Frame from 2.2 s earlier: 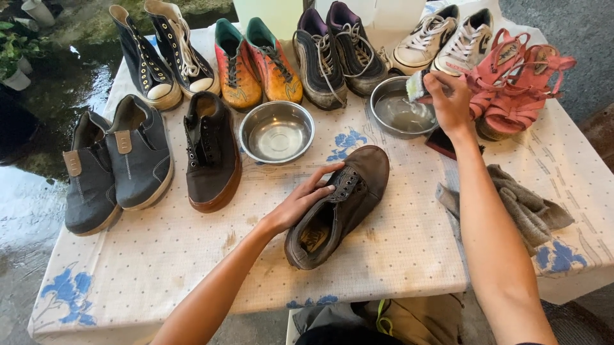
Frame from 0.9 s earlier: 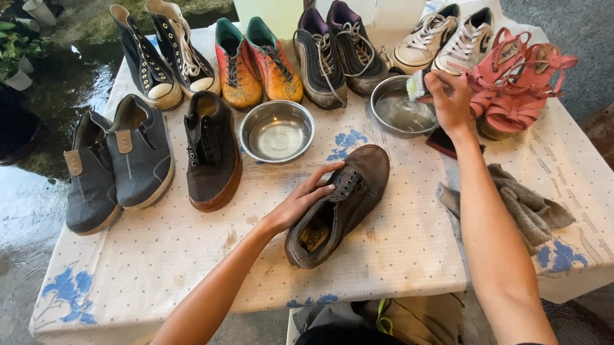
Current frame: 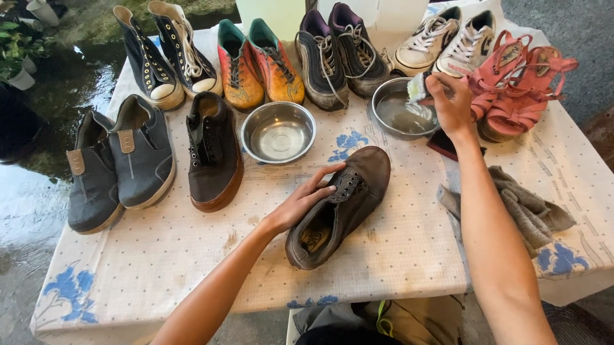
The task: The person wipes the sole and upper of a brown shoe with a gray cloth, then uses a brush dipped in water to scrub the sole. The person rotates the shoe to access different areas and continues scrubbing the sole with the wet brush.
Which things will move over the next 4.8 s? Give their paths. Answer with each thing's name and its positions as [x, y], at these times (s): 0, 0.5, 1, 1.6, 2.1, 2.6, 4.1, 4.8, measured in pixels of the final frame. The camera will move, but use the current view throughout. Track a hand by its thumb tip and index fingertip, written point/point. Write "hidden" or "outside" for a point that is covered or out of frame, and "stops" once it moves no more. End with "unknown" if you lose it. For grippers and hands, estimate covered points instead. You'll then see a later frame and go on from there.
brown sneaker with gum sole: [341, 205] [340, 205] [341, 205] [341, 205] [342, 205] [342, 205] [342, 203] [334, 177]
dark scrub brush with white bristles: [421, 88] [421, 88] [422, 88] [423, 88] [424, 89] [425, 87] [400, 83] [433, 49]
left hand: [333, 184]/[346, 162] [333, 184]/[345, 161] [333, 184]/[345, 161] [334, 185]/[347, 162] [334, 184]/[346, 162] [332, 183]/[344, 161] [334, 185]/[347, 164] [329, 189]/[309, 144]
right hand: [430, 76]/[427, 80] [428, 78]/[424, 83] [430, 77]/[428, 81] [423, 83]/[423, 79] [410, 83]/[416, 71] [413, 83]/[417, 71] [382, 85]/[408, 66] [436, 34]/[434, 41]

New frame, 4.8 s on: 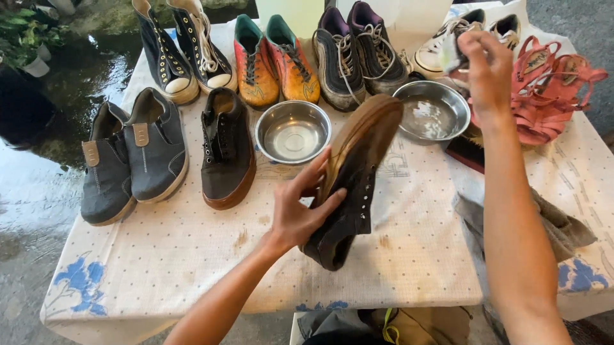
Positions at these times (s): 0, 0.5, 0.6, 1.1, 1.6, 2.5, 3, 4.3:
brown sneaker with gum sole: [349, 182] [349, 187] [350, 188] [358, 213] [356, 222] [346, 217] [349, 217] [342, 216]
dark scrub brush with white bristles: [456, 54] [450, 82] [440, 94] [437, 102] [394, 154] [376, 158] [391, 145] [377, 155]
left hand: [344, 194]/[326, 147] [343, 192]/[331, 153] [344, 191]/[335, 153] [363, 218]/[363, 175] [365, 218]/[360, 182] [368, 221]/[352, 179] [368, 224]/[354, 182] [361, 218]/[351, 176]
right hand: [461, 39]/[458, 46] [428, 89]/[441, 73] [419, 101]/[435, 84] [415, 106]/[424, 80] [378, 175]/[389, 142] [360, 187]/[356, 153] [372, 170]/[376, 137] [364, 184]/[366, 151]

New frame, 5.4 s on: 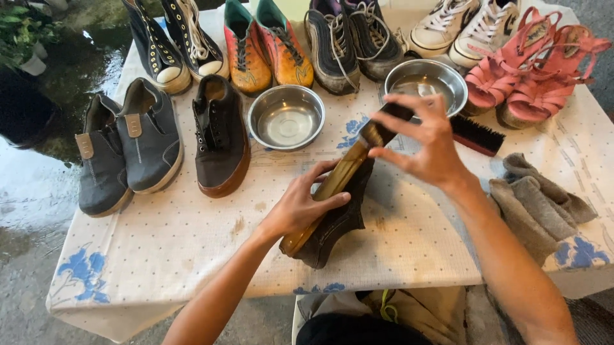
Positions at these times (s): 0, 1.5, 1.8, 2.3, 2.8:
dark scrub brush with white bristles: [386, 123] [375, 128] [371, 132] [374, 126] [368, 138]
right hand: [366, 154]/[368, 116] [360, 156]/[359, 122] [355, 163]/[352, 127] [356, 155]/[358, 125] [350, 170]/[348, 135]

